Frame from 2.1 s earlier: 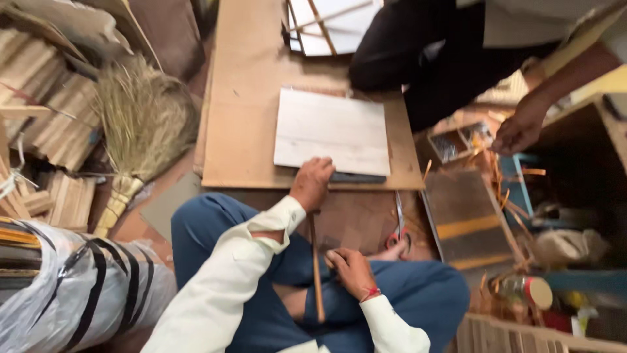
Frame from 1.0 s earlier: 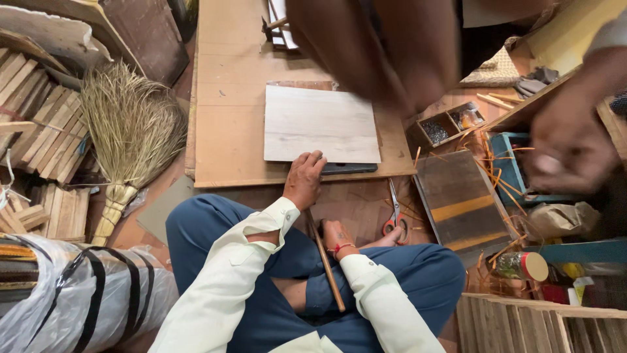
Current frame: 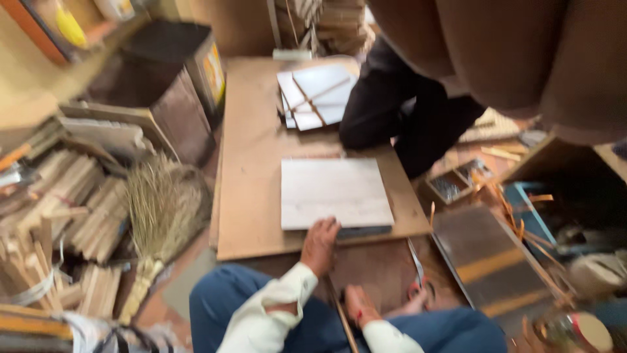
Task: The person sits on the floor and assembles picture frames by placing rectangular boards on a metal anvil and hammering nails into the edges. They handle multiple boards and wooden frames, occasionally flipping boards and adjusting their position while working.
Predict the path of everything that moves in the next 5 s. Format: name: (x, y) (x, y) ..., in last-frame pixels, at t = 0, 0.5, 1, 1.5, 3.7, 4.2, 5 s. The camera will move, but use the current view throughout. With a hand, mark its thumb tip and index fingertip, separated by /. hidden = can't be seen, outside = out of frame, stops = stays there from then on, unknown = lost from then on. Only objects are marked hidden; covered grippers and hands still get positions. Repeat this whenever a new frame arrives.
right hand: (340, 303)/(344, 301) (331, 286)/(334, 285) (337, 304)/(342, 302) (339, 306)/(343, 302) (341, 306)/(346, 302) (341, 306)/(344, 304) (350, 315)/(359, 316)

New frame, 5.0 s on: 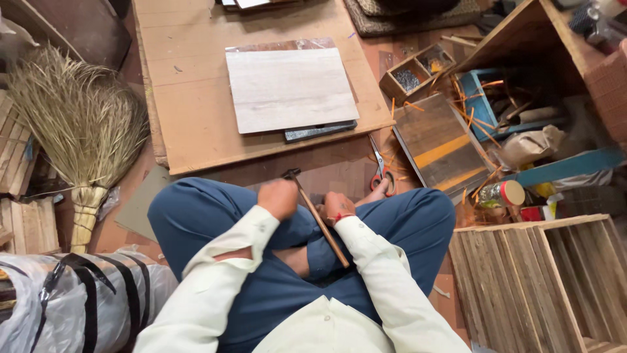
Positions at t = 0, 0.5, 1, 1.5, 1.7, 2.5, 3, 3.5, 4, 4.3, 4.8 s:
small hammer with wooden handle: (318, 218) (318, 218) (318, 218) (318, 218) (318, 218) (318, 218) (328, 214) (338, 225) (383, 166) (369, 169) (374, 160)
left hand: (290, 196)/(290, 195) (310, 210)/(310, 209) (309, 220)/(308, 220) (330, 175)/(333, 173) (335, 172)/(332, 171) (321, 178)/(324, 175) (329, 123)/(337, 122) (341, 118)/(345, 118) (347, 119)/(350, 120) stops
right hand: (317, 206)/(325, 205) (426, 201)/(455, 184) (391, 207)/(394, 196) (435, 167)/(430, 163) (438, 170)/(431, 167) (386, 165)/(385, 164) (319, 214)/(316, 201) (326, 210)/(320, 201) (374, 190)/(372, 181) (365, 187)/(367, 176) (364, 186)/(374, 164)

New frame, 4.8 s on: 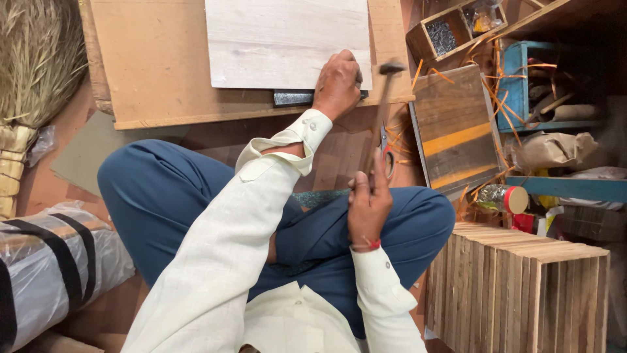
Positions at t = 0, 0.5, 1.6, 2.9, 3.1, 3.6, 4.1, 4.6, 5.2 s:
small hammer with wooden handle: (373, 149) (360, 155) (372, 163) (367, 162) (367, 161) (363, 155) (374, 146) (391, 139) (387, 139)
left hand: (350, 81)/(356, 84) (346, 74)/(348, 76) (289, 152)/(289, 152) (351, 73)/(357, 76) (347, 75)/(352, 79) (351, 78)/(355, 80) (350, 76)/(355, 78) (342, 72)/(347, 68) (344, 71)/(351, 62)
right hand: (355, 174)/(373, 149) (356, 169)/(372, 145) (372, 169)/(371, 154) (358, 167)/(361, 150) (357, 169)/(361, 151) (351, 172)/(366, 150) (357, 173)/(376, 149) (369, 171)/(392, 148) (368, 170)/(385, 150)

